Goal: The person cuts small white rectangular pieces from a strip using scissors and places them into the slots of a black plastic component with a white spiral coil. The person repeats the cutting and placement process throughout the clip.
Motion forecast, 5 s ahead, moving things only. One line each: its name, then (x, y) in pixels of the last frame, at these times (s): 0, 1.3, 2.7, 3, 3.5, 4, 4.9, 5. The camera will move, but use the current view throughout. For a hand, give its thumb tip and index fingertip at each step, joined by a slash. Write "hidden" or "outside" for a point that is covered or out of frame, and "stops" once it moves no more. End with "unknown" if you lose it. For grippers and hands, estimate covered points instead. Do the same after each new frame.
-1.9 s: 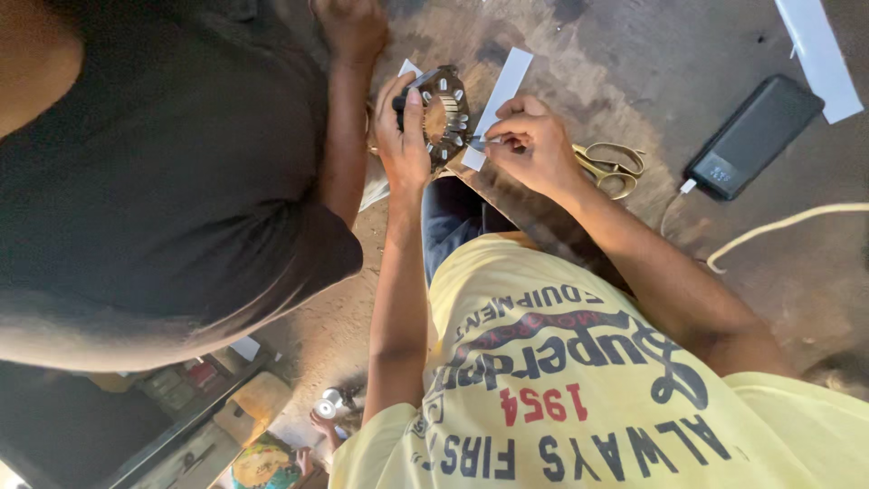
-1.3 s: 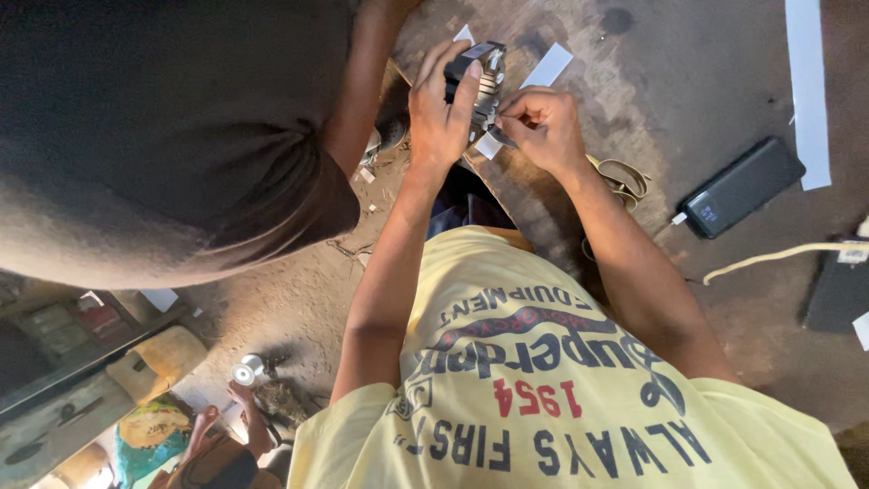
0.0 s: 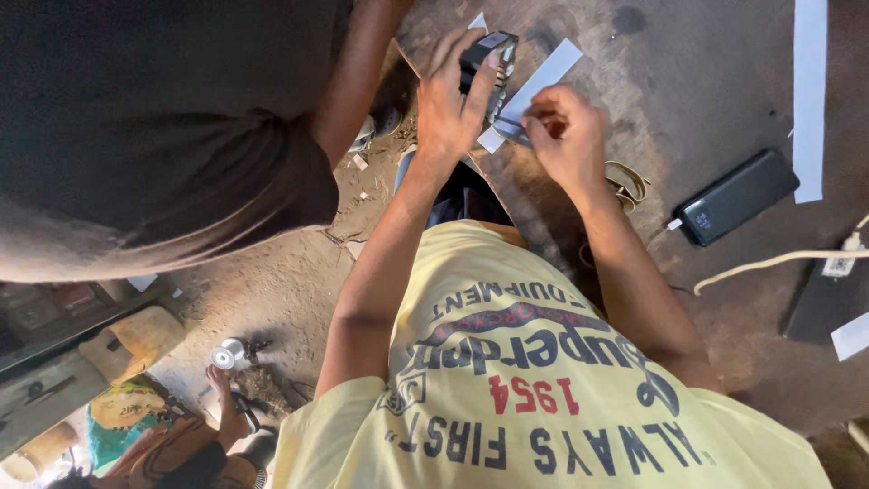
black slotted motor stator: (489, 75) (512, 38) stops
gold-handled scissors: (622, 186) (588, 167) (521, 206) (510, 221) (497, 208) (513, 196) (508, 202) (508, 204)
white paper strip: (531, 92) (531, 92) (495, 117) (498, 110) (505, 115) (503, 97) (490, 133) (491, 132)
small white paper piece: hidden hidden hidden hidden hidden (481, 155) (561, 164) (561, 164)
left hand: (492, 56)/(477, 29) (480, 179)/(505, 121) (444, 152)/(441, 141) (445, 146)/(442, 137) (452, 148)/(450, 141) (473, 158)/(470, 139) (449, 159)/(449, 147) (451, 159)/(441, 144)
right hand: (528, 116)/(534, 99) (593, 212)/(617, 217) (550, 242)/(546, 255) (541, 251)/(545, 265) (509, 242)/(523, 256) (524, 236)/(538, 252) stops

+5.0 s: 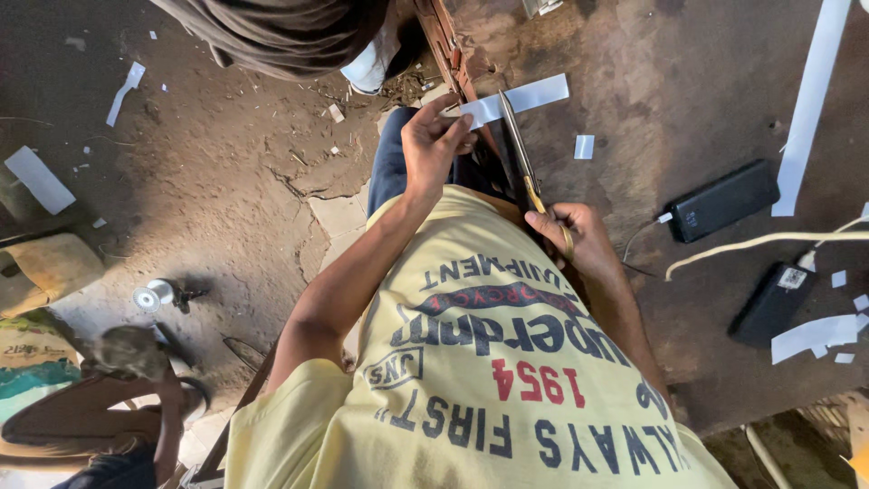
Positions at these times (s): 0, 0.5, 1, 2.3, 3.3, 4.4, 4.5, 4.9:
gold-handled scissors: (528, 177) (532, 179) (518, 193) (558, 162) (524, 181) (512, 174) stops
white paper strip: (513, 101) (515, 100) (519, 89) (528, 61) (506, 107) (527, 87) (527, 88) (535, 60)
left hand: (467, 121)/(458, 103) (464, 118)/(463, 109) (466, 109)/(463, 100) (525, 135)/(532, 124) (465, 114)/(463, 104) (480, 102)/(478, 92) stops
right hand: (531, 215)/(537, 235) (547, 220)/(543, 239) (539, 228)/(544, 255) (552, 215)/(561, 235) (527, 217)/(534, 236) (523, 209)/(526, 236) (517, 210)/(529, 236) (508, 220)/(522, 236)

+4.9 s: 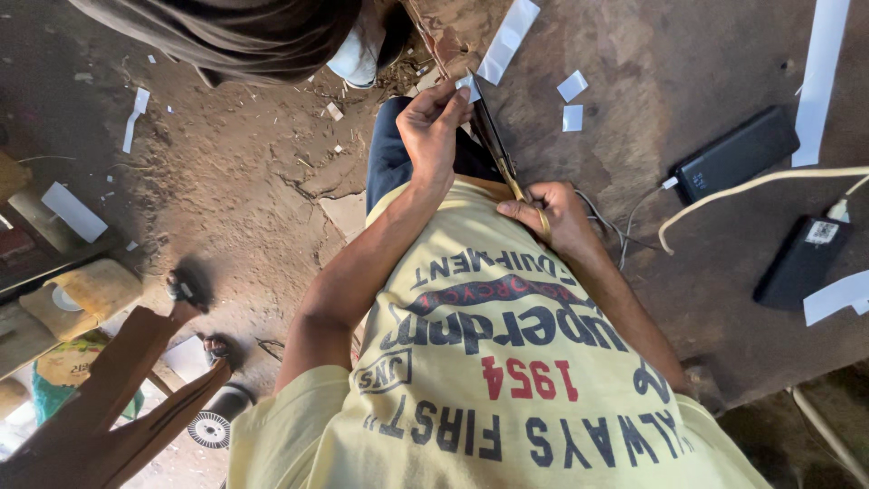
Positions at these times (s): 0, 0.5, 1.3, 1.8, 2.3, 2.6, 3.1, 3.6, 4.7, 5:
gold-handled scissors: (501, 160) (538, 146) (516, 166) (512, 167) (526, 189) (512, 167) (508, 168) (548, 149) (520, 178) (545, 172)
white paper strip: (508, 41) (508, 41) (481, 95) (482, 96) (490, 79) (500, 76) (497, 80) (531, 52) (484, 102) (481, 90)
small white paper piece: (467, 88) (608, 88) stops
left hand: (462, 91)/(458, 81) (501, 104)/(506, 88) (441, 107)/(440, 92) (448, 109)/(446, 99) (453, 95)/(451, 81) (462, 93)/(459, 79) (462, 97)/(457, 82) (520, 109)/(528, 77) (462, 113)/(458, 103) (458, 104)/(455, 91)
right hand: (501, 207)/(518, 221) (534, 199)/(549, 220) (522, 204)/(533, 225) (519, 205)/(530, 227) (554, 227)/(554, 245) (530, 202)/(528, 227) (511, 212)/(523, 226) (539, 201)/(552, 221) (528, 215)/(539, 238) (565, 218)/(555, 237)

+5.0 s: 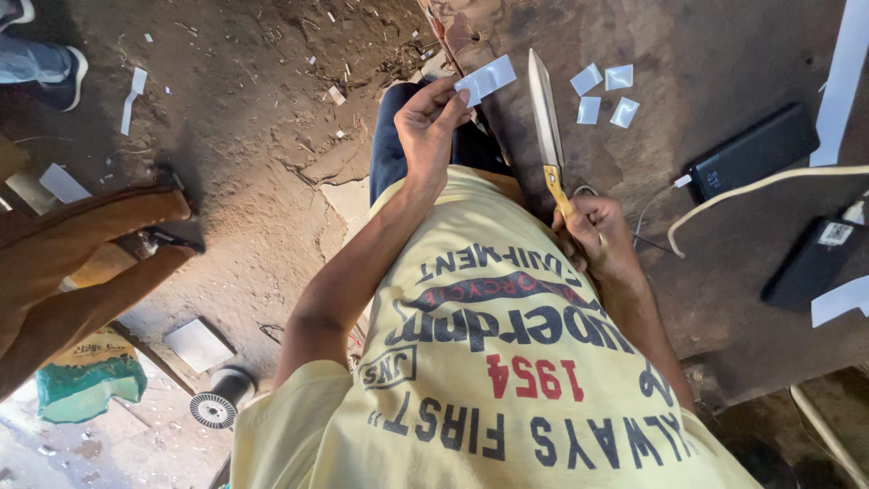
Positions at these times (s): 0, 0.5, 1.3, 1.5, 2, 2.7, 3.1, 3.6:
gold-handled scissors: (551, 166) (528, 170) (517, 161) (516, 161) (558, 146) (527, 165) (522, 167) (538, 182)
white paper strip: (486, 80) (493, 67) (496, 73) (503, 66) (508, 47) (476, 91) (477, 88) (480, 67)
small white paper piece: hidden hidden hidden (476, 84) (648, 97) stops
left hand: (462, 94)/(459, 81) (468, 79)/(463, 61) (470, 87)/(467, 72) (470, 88)/(467, 73) (515, 89)/(525, 66) (455, 100)/(457, 86) (465, 91)/(462, 82) (463, 76)/(460, 60)
right hand: (571, 213)/(560, 232) (551, 205)/(545, 229) (512, 209)/(533, 222) (510, 211)/(536, 225) (547, 200)/(564, 221) (530, 207)/(540, 229) (530, 206)/(539, 228) (565, 229)/(556, 241)

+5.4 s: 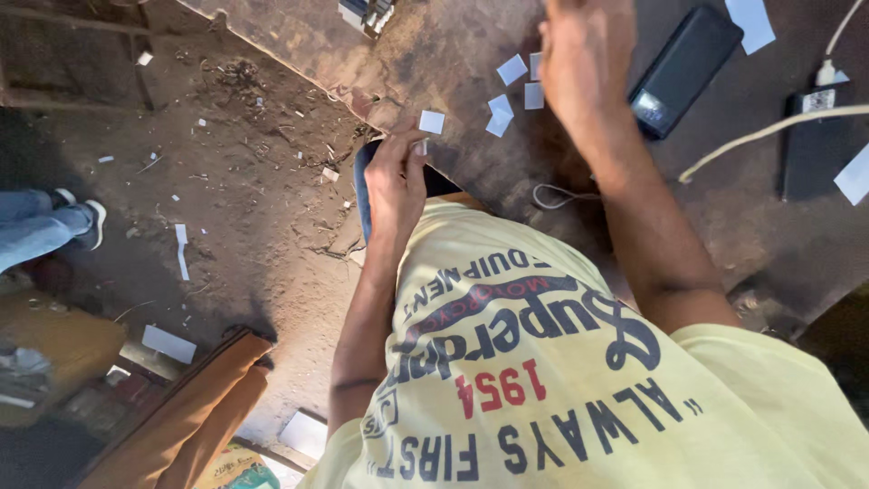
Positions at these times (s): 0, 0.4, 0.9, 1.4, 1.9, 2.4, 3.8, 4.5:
gold-handled scissors: hidden outside outside outside outside outside (417, 206) (385, 222)
white paper strip: (432, 122) (432, 122) (407, 138) (387, 151) (358, 177) hidden hidden hidden
small white paper piece: (420, 147) (361, 149) (382, 140) (388, 143) (403, 131) (337, 134) stops
left hand: (414, 148)/(418, 134) (360, 146)/(358, 133) (382, 145)/(379, 130) (386, 140)/(385, 126) (400, 142)/(385, 120) (341, 146)/(322, 128) (328, 155)/(308, 135) (336, 156)/(319, 140)
right hand: (535, 53)/(531, 45) (420, 122)/(406, 92) (419, 140)/(413, 118) (420, 115)/(413, 102) (420, 107)/(416, 91) (561, 6)/outside (498, 236)/(478, 213) (478, 249)/(468, 222)

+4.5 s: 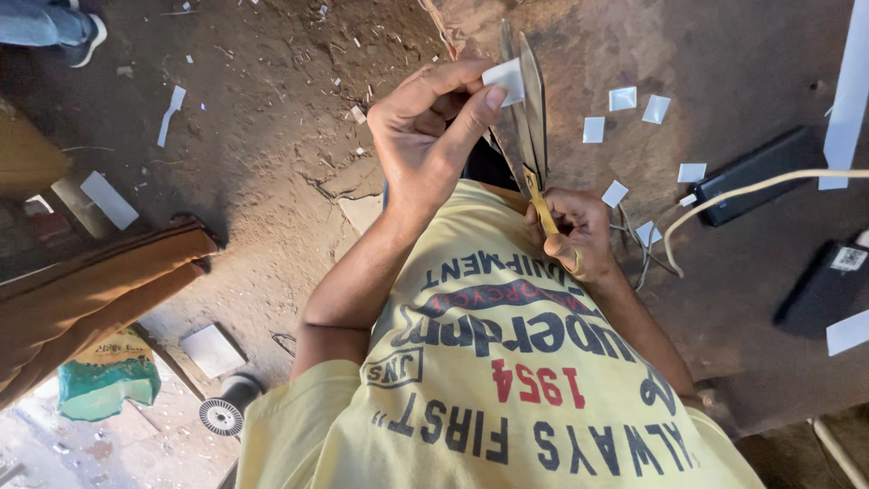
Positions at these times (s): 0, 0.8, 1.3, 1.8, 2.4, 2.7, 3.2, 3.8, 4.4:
black slotted motor stator: outside outside outside outside outside outside outside (549, 109) (534, 129)
gold-handled scissors: (532, 177) (523, 180) (602, 139) (734, 75) (818, 101) (818, 101) (818, 101) (818, 101) hidden
small white paper piece: (593, 129) (593, 129) (593, 129) (593, 129) (593, 129) (593, 129) (630, 159) (615, 168) (538, 161)
small white paper piece: (504, 83) (500, 92) (535, 94) (561, 125) hidden hidden hidden hidden hidden
left hand: (493, 97)/(489, 74) (491, 103)/(484, 77) (534, 98)/(534, 78) (555, 124)/(569, 110) (630, 115)/(658, 101) (653, 100)/(676, 68) outside (540, 81)/(543, 67) (514, 148)/(516, 100)
right hand: (553, 250)/(534, 224) (517, 241)/(533, 232) (570, 193)/(583, 203) (712, 75)/(730, 57) (640, 195)/(646, 166) (660, 195)/(667, 174) (615, 171)/(633, 154) (608, 182)/(617, 170) (545, 173)/(548, 169)

